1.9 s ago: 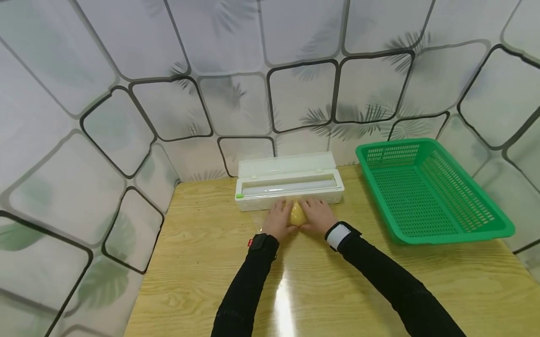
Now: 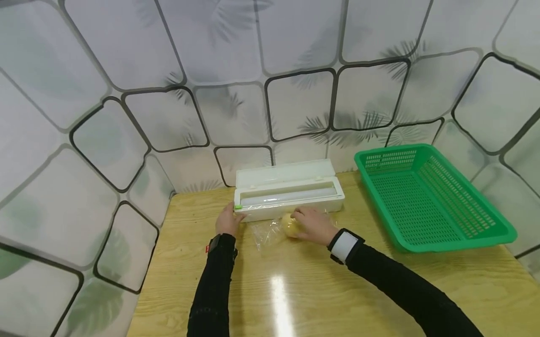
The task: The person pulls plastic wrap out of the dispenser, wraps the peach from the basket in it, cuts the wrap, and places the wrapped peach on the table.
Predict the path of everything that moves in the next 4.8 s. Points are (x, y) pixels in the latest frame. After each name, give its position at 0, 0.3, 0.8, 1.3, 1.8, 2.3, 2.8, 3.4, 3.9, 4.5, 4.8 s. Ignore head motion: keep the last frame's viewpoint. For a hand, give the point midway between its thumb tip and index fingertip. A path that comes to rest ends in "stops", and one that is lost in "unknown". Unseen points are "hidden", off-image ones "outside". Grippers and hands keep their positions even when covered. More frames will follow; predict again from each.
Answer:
right hand: (292, 225) (267, 217) (241, 215) (242, 212) (244, 211) (249, 209) (252, 208) (259, 208) (262, 207) (278, 204) (286, 203)

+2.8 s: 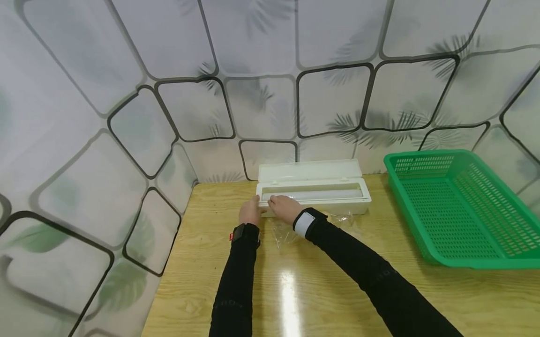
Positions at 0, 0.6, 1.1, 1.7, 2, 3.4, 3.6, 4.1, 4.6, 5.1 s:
right hand: (274, 204) (280, 205) (284, 203) (300, 202) (309, 201) (343, 203) (341, 202) (354, 191) (354, 194) (359, 198)

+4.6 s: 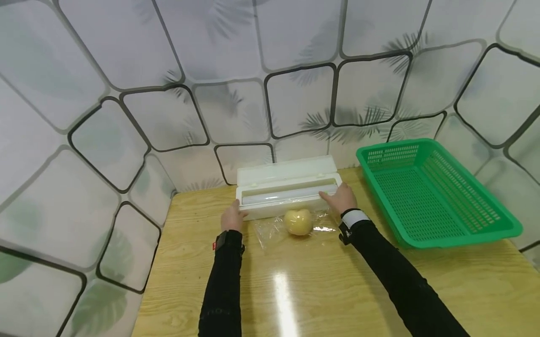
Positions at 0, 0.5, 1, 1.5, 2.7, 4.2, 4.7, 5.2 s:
yellow peach: (298, 222) (298, 222) (298, 222) (298, 222) (299, 224) (297, 220) (289, 214) (286, 216)
clear plastic wrap sheet: (296, 225) (296, 225) (296, 225) (296, 225) (297, 226) (290, 222) (285, 213) (281, 215)
left hand: (244, 206) (243, 206) (243, 206) (241, 201) (291, 218) (286, 234) (285, 220) (284, 216)
right hand: (330, 189) (335, 193) (339, 192) (324, 192) (300, 209) (298, 223) (291, 215) (290, 217)

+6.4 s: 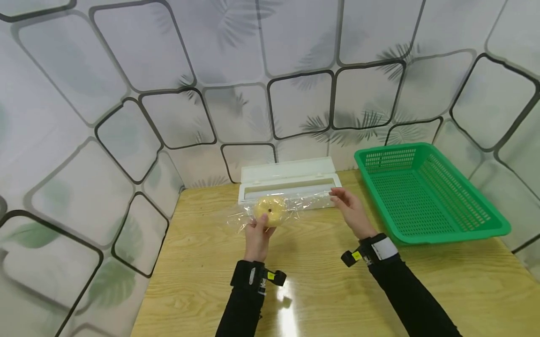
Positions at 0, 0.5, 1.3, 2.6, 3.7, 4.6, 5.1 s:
yellow peach: (270, 212) (274, 214) (277, 214) (285, 212) (292, 217) (294, 218) (299, 218)
clear plastic wrap sheet: (279, 208) (282, 212) (283, 212) (276, 212) (283, 215) (287, 210) (299, 206)
left hand: (268, 211) (271, 215) (274, 215) (287, 212) (290, 217) (294, 218) (291, 213)
right hand: (329, 195) (322, 208) (322, 204) (299, 215) (300, 209) (299, 215) (298, 217)

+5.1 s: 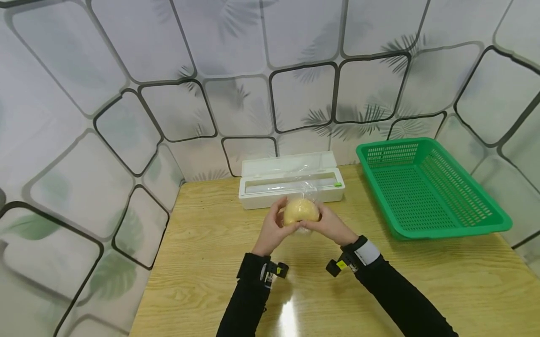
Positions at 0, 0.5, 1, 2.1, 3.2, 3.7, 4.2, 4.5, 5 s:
yellow peach: (300, 213) (303, 205) (302, 206) (302, 209) (296, 211) (294, 209) (292, 213) (283, 214) (284, 219)
clear plastic wrap sheet: (300, 201) (310, 198) (313, 196) (311, 201) (309, 203) (309, 204) (309, 205) (303, 207) (302, 214)
left hand: (293, 208) (290, 202) (289, 199) (290, 206) (289, 213) (285, 212) (288, 210) (281, 210) (282, 216)
right hand: (299, 213) (301, 202) (298, 204) (298, 207) (296, 209) (293, 208) (293, 212) (314, 204) (327, 199)

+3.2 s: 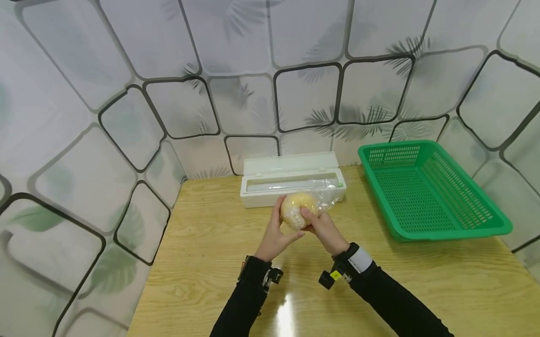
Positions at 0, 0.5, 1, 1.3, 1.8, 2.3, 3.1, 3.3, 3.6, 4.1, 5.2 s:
yellow peach: (299, 210) (296, 208) (294, 212) (285, 213) (286, 218) (278, 215) (278, 217) (277, 218) (278, 220) (279, 214) (289, 213)
clear plastic wrap sheet: (311, 202) (312, 203) (312, 205) (305, 206) (304, 214) (301, 211) (301, 211) (300, 214) (298, 218) (291, 215) (290, 216)
left hand: (292, 212) (287, 211) (290, 209) (284, 209) (284, 215) (278, 212) (277, 213) (276, 215) (276, 216) (277, 211) (285, 212)
right hand: (298, 208) (296, 207) (295, 211) (316, 203) (329, 199) (340, 194) (340, 196) (334, 203) (331, 212) (320, 218) (296, 225)

